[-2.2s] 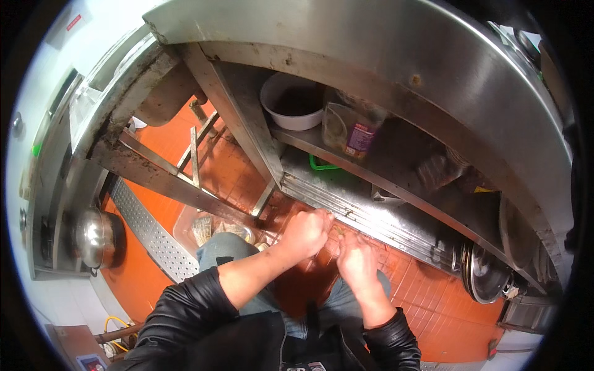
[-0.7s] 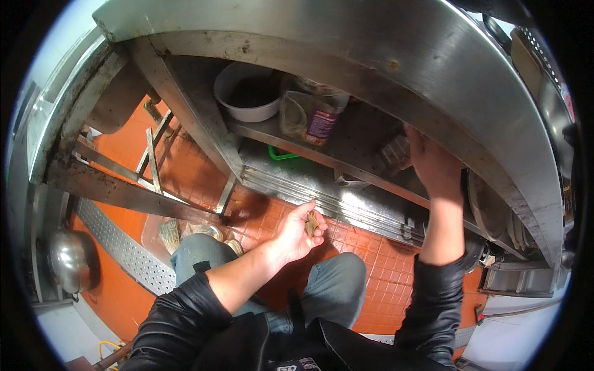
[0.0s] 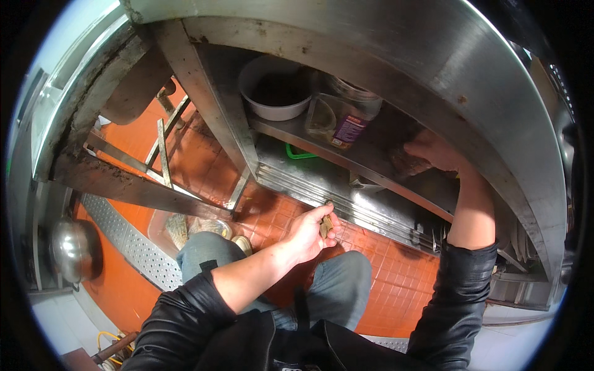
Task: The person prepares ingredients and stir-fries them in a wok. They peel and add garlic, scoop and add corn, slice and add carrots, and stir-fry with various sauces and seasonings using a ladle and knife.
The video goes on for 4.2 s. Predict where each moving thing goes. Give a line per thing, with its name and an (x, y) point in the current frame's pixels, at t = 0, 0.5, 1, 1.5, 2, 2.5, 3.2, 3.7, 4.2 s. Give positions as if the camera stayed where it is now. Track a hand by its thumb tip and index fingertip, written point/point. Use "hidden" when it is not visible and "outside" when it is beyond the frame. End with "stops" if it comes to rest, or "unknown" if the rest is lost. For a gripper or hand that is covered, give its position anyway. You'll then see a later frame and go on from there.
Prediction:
handful of dried spices: (326, 225) (332, 229) (338, 233) (329, 226) (320, 219) (317, 220) (325, 225) stops
left hand: (328, 204)/(333, 220) (336, 208)/(340, 225) (339, 210)/(350, 224) (324, 209)/(343, 214) (317, 199)/(328, 209) (314, 200)/(325, 211) (322, 204)/(334, 215) (322, 205)/(334, 216) (323, 206)/(339, 214)
right hand: (414, 135)/(421, 129) (429, 122)/(434, 114) (442, 121)/(447, 112) (323, 235)/(322, 222) (361, 197)/(365, 184) (345, 205)/(354, 185) (354, 178)/(365, 169) (375, 189)/(383, 185) (360, 204)/(362, 194)

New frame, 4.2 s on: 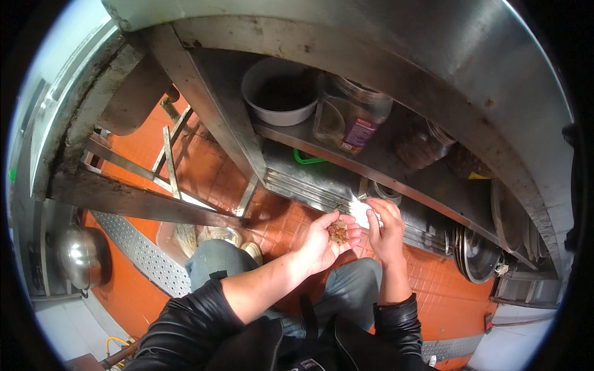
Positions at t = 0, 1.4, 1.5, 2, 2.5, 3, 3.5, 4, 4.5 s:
handful of dried spices: (338, 232) (352, 245) (358, 254) outside hidden hidden hidden hidden hidden
left hand: (333, 212)/(350, 220) (353, 226)/(366, 230) (364, 234)/(377, 240) (478, 366)/outside unknown
right hand: (371, 209)/(373, 199) (363, 247)/(369, 244) (376, 263)/(380, 259) unknown

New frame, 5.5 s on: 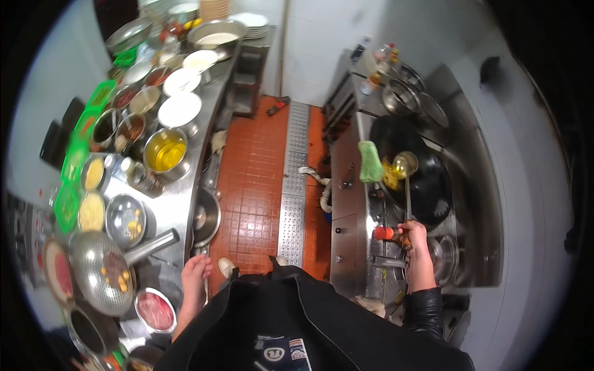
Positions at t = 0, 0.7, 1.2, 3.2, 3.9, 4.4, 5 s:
long steel ladle with wooden handle: (408, 195) (420, 203) (426, 205) (427, 202) hidden hidden hidden
left hand: (203, 259)/(204, 255) (243, 240)/(245, 236) (362, 163)/(353, 166) (277, 184)/(268, 192) (246, 253)/(237, 251) (227, 268)/(225, 268) (233, 270)/(231, 272)
right hand: (404, 222)/(402, 224) (416, 244)/(417, 237) (419, 247)/(422, 237) (421, 227)/(423, 221) (381, 179)/(379, 174) (315, 153)/(314, 151) (379, 167)/(379, 169)

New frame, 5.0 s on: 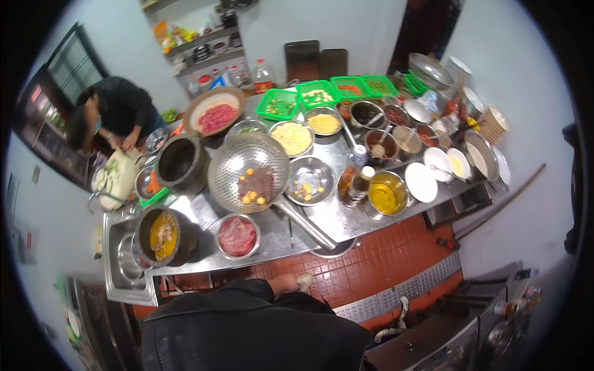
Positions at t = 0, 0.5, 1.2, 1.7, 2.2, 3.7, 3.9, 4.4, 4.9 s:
left hand: (297, 287)/(294, 285) (305, 273)/(303, 273) (363, 289)/(363, 286) (390, 294)/(389, 290) (390, 298)/(389, 295) (383, 296)/(381, 292) stops
right hand: (439, 364)/(438, 365) outside outside outside outside stops

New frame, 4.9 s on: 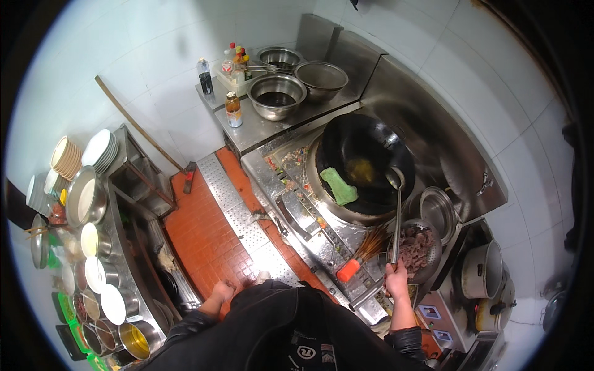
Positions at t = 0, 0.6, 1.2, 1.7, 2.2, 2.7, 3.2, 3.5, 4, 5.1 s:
long steel ladle with wooden handle: (398, 215) (400, 222) (407, 223) (384, 225) (372, 224) (226, 252) outside outside outside outside
black wok: (366, 162) (366, 164) (359, 165) (319, 192) stops
green cloth: (339, 186) (341, 186) (328, 194) (285, 234) (283, 249) (278, 252) stops
left hand: (235, 286)/(232, 287) (346, 180)/(343, 187) (325, 184)/(326, 187) (281, 222)/(279, 222) (289, 233)/(289, 248) (250, 305)/(250, 298) outside outside outside outside/(129, 368)
right hand: (387, 266)/(390, 264) (388, 275)/(392, 268) (398, 282)/(404, 267) (389, 287)/(391, 267) (384, 280)/(385, 264) (300, 320)/(284, 317) outside outside outside outside

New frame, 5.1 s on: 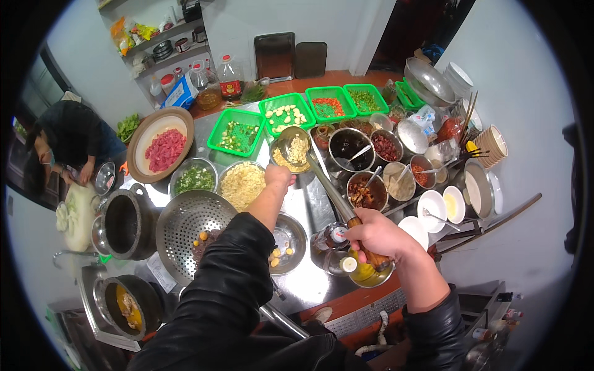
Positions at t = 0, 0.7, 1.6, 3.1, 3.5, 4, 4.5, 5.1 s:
long steel ladle with wooden handle: (330, 191) (335, 194) outside outside outside (478, 247) (430, 195) (421, 215)
scoop of minced garlic and ginger: (297, 150) (294, 144) outside outside outside hidden hidden hidden
left hand: (281, 168)/(283, 167) (275, 168)/(278, 171) (323, 155)/(327, 133) (425, 359)/(439, 344) (428, 349)/(440, 336) (465, 310)/(468, 288) (432, 260)/(428, 238) (433, 277)/(427, 256)
right hand: (347, 236)/(349, 233) (362, 239)/(347, 231) outside outside outside (453, 328)/(448, 317) (432, 172)/(432, 175) (427, 178)/(424, 178)

